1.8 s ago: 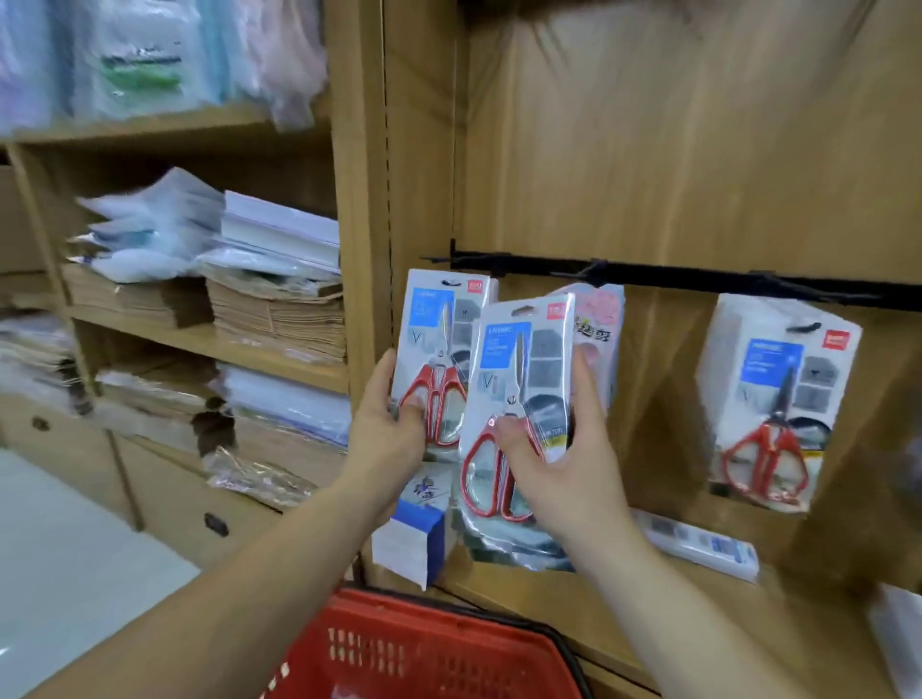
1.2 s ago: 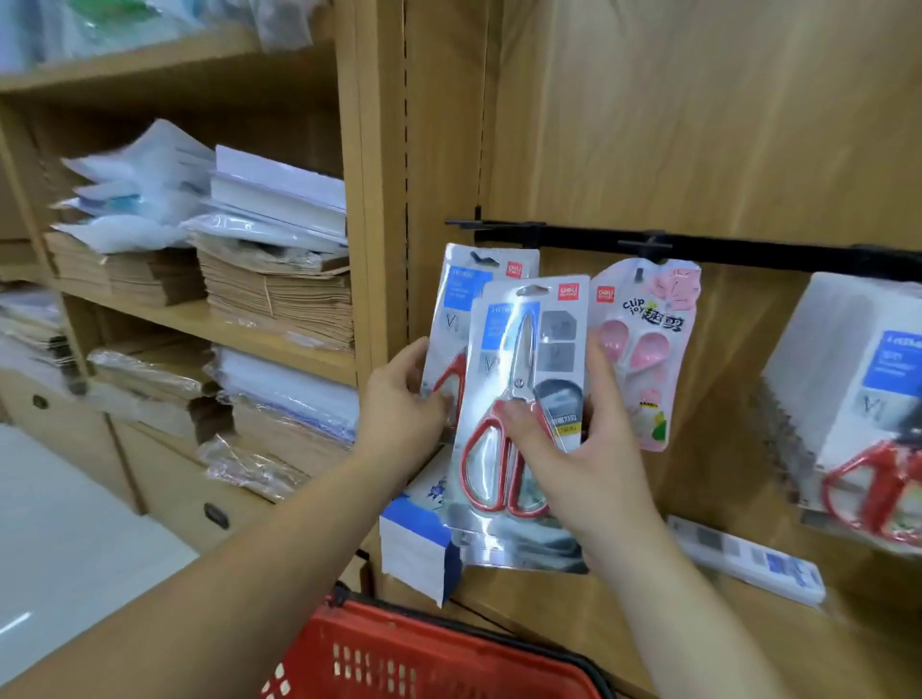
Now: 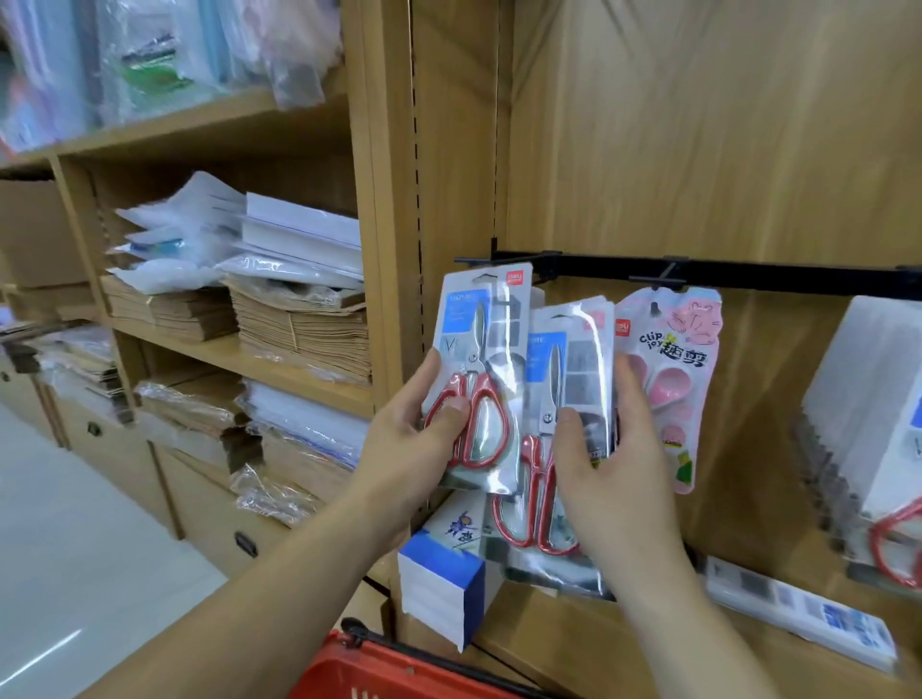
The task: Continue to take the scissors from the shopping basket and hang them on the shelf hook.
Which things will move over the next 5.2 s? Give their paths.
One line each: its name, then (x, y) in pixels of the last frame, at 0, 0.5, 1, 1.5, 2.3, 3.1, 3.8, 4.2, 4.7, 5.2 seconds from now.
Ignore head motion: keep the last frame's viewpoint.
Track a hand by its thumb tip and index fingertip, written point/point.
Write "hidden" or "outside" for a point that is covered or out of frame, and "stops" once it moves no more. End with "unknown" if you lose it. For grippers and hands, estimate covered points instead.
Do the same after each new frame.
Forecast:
red scissors in white and blue pack: (478, 378) (487, 380) (492, 354) hidden hidden hidden hidden hidden hidden hidden
red scissors in white and blue pack: (555, 440) (574, 436) (551, 434) (468, 393) (487, 372) hidden hidden hidden hidden hidden
red scissors in white and blue pack: hidden hidden hidden (576, 444) (571, 432) (476, 387) (479, 349) hidden hidden hidden
red scissors in white and blue pack: hidden hidden hidden hidden hidden (582, 414) (536, 401) (477, 388) (488, 389) (440, 516)
left hand: (464, 401)/(436, 347) (475, 400)/(447, 351) (555, 489)/(543, 427) (459, 422)/(431, 358) (485, 401)/(489, 388) (467, 395)/(435, 336) (525, 437)/(514, 372) (478, 414)/(439, 347) (489, 423)/(455, 366) outside
right hand: (566, 411)/(589, 347) (590, 411)/(626, 337) (574, 408)/(596, 346) (599, 415)/(637, 343) (595, 405)/(630, 338) (602, 412)/(633, 347) (542, 413)/(584, 335) (517, 426)/(523, 375) (522, 463)/(519, 431) outside

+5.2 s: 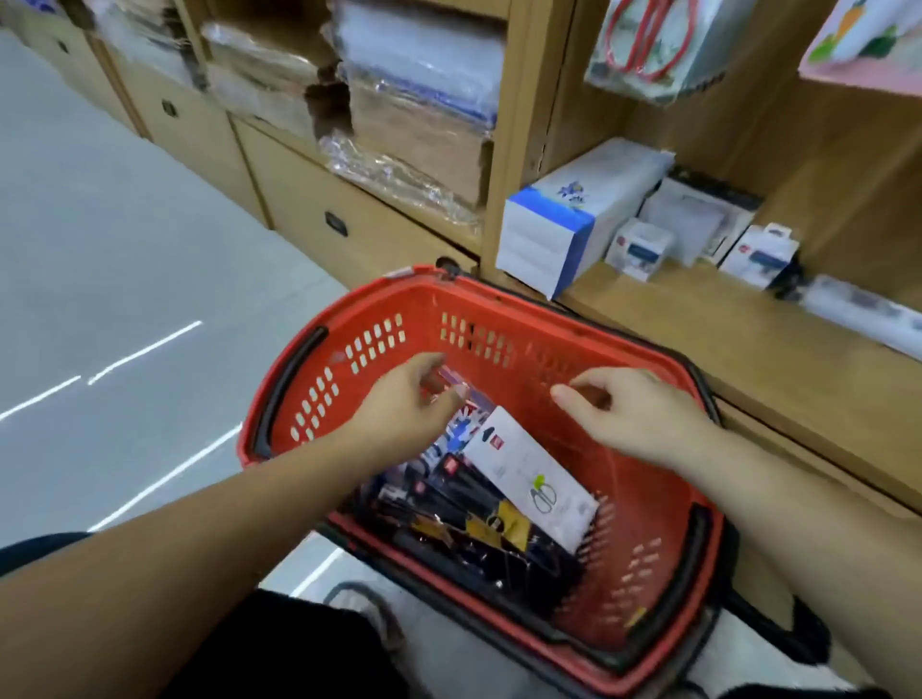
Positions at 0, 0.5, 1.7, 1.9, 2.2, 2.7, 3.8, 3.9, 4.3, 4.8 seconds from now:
red scissors in white and blue pack: (530, 478) (530, 478) (420, 418) (431, 418) (452, 364) (459, 360) (485, 345) (497, 335) (517, 327) (499, 342)
black scissors in blue and white pack: hidden (469, 404) (483, 402) (497, 390) (476, 382) (468, 365) (495, 339) (507, 332) (537, 305) (557, 334)
left hand: (462, 390)/(444, 357) (463, 454)/(449, 434) (423, 397)/(418, 392) (436, 393)/(432, 388) (465, 360)/(481, 370) (442, 319)/(486, 344) (513, 369)/(522, 342) (517, 347)/(521, 323) (526, 325)/(516, 323) (515, 376)/(486, 327)
right hand: (548, 391)/(564, 397) (533, 486)/(567, 487) (491, 421)/(497, 401) (515, 407)/(506, 398) (480, 390)/(479, 365) (460, 409)/(463, 360) (516, 341)/(503, 350) (509, 331)/(494, 360) (505, 339)/(534, 340) (545, 359)/(578, 339)

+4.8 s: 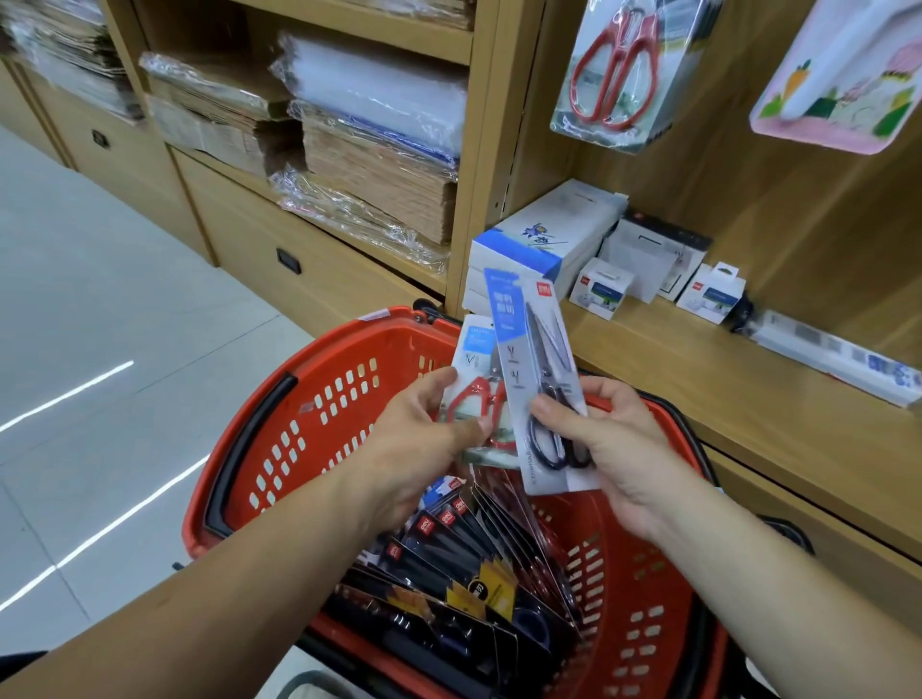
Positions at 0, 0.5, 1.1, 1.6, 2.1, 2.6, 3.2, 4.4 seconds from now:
red scissors in white and blue pack: (478, 392) (503, 336) outside outside outside outside outside hidden
black scissors in blue and white pack: (540, 382) (628, 327) outside outside outside outside outside outside
left hand: (495, 427)/(460, 371) (453, 376)/(453, 358) (578, 168)/(554, 170) (592, 58)/(576, 45) (603, 38)/(596, 16) (620, 68)/(587, 80) outside outside
right hand: (529, 410)/(558, 383) (620, 402)/(626, 365) outside/(828, 40) outside outside outside outside outside

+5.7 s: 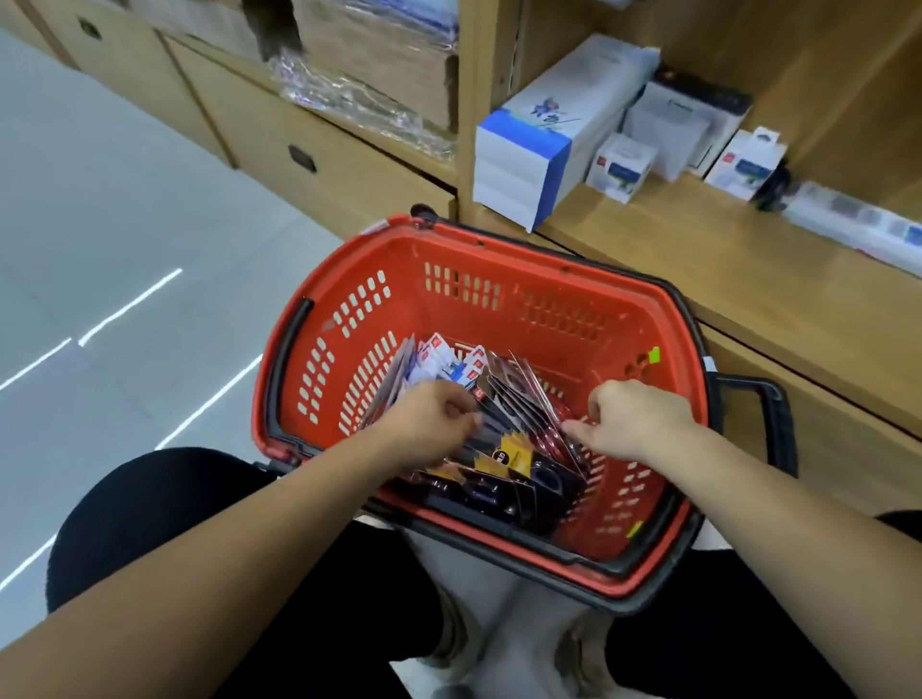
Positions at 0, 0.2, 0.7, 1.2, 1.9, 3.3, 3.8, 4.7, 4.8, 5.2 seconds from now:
black-handled scissors on red and white card: hidden hidden (528, 413) (497, 397) (447, 371) (529, 255) hidden hidden hidden hidden
red-handled scissors on red and white card: hidden hidden hidden hidden (530, 383) (629, 262) outside hidden hidden hidden
bunch of scissors on red and white cards: (545, 418) (545, 418) (551, 415) (536, 390) (519, 413) (599, 321) outside hidden hidden hidden
left hand: (478, 416)/(475, 420) (477, 382)/(466, 384) (514, 377)/(493, 367) (473, 364)/(469, 340) (455, 325)/(443, 302) (555, 303)/(515, 242) outside unknown
right hand: (557, 420)/(596, 426) (522, 394)/(537, 384) (541, 357)/(519, 379) (532, 353)/(532, 346) (486, 362)/(487, 350) (610, 198)/(648, 157) outside unknown

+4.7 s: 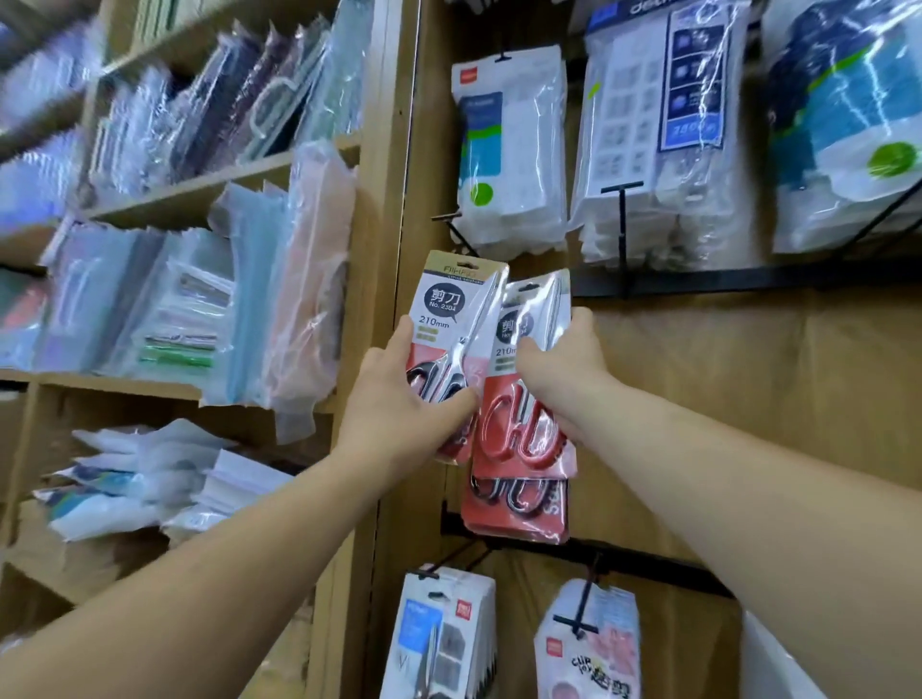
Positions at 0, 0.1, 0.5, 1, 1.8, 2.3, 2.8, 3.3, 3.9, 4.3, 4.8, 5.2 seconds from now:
black-handled scissors on red and white card: (449, 353) (450, 322) (442, 320) (453, 336) (475, 341) (455, 308) (450, 340) (472, 344) stops
red-handled scissors on red and white card: (526, 378) (522, 350) (526, 349) (542, 384) (549, 374) (536, 350) (532, 360) (529, 378) (522, 404) (509, 397) (497, 427) (488, 415)
black-handled scissors on red and white card: hidden hidden hidden hidden hidden hidden hidden hidden hidden hidden (527, 526) (525, 503)
bunch of scissors on red and white cards: (519, 440) (513, 411) (522, 407) (539, 436) (542, 433) (533, 405) (528, 415) (514, 438) (527, 456) (548, 444) (566, 465) (564, 459)
left hand: (485, 389)/(430, 311) (482, 361)/(420, 282) (476, 341)/(413, 284) (475, 380)/(416, 304) (463, 366)/(434, 325) (449, 336)/(419, 283) (446, 355)/(411, 301) (467, 362)/(475, 377) (534, 438)/(516, 425) (511, 417)/(493, 418) (497, 434)/(476, 450) (494, 432)/(479, 446)
right hand: (522, 340)/(546, 321) (516, 314)/(541, 294) (523, 309)/(543, 290) (537, 342)/(556, 321) (537, 330)/(559, 304) (534, 307)/(556, 281) (531, 316)/(552, 295) (532, 333)/(555, 318) (527, 353)/(551, 350) (549, 362)/(610, 352) (576, 381)/(567, 384) (544, 384)/(555, 366)

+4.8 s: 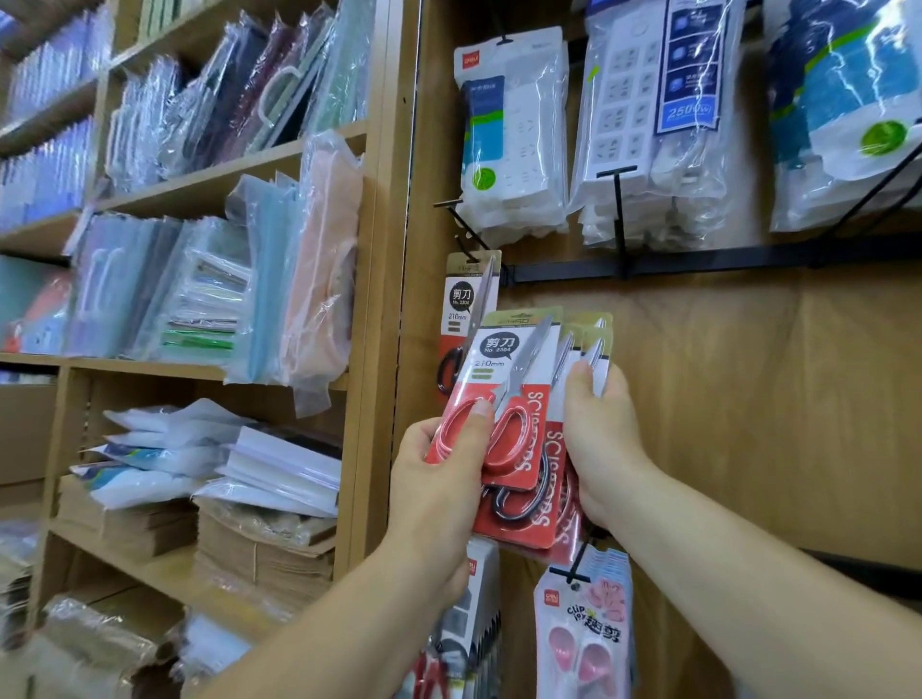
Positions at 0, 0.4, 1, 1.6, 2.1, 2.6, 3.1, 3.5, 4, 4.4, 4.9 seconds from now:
red-handled scissors on red and white card: (497, 399) (489, 389) (485, 373) (450, 314) (453, 329) (472, 265) (472, 265) (472, 265) hidden hidden hidden
black-handled scissors on red and white card: (526, 490) (524, 469) (540, 400) (516, 361) (522, 375) (504, 381) (487, 365) (479, 353) (456, 309) (449, 323) (463, 328)
bunch of scissors on red and white cards: (562, 435) (560, 429) (568, 387) (547, 355) (551, 368) (549, 387) (550, 391) (540, 374) (524, 353) (520, 368) (533, 378)
left hand: (496, 404)/(478, 420) (494, 404)/(481, 417) (469, 389)/(462, 393) (446, 326)/(411, 302) (444, 338)/(419, 318) (538, 393)/(524, 387) (517, 372)/(492, 366) (497, 358)/(484, 363) (467, 321)/(431, 281) (461, 331)/(425, 298) (459, 355)/(443, 342)
right hand: (571, 358)/(564, 361) (541, 360)/(552, 344) (547, 331)/(585, 284) (537, 301)/(568, 256) (541, 312)/(555, 268) (534, 323)/(548, 286) (540, 322)/(555, 292) (534, 324)/(552, 276) (529, 304)/(555, 251) (521, 320)/(544, 267) (538, 324)/(554, 278)

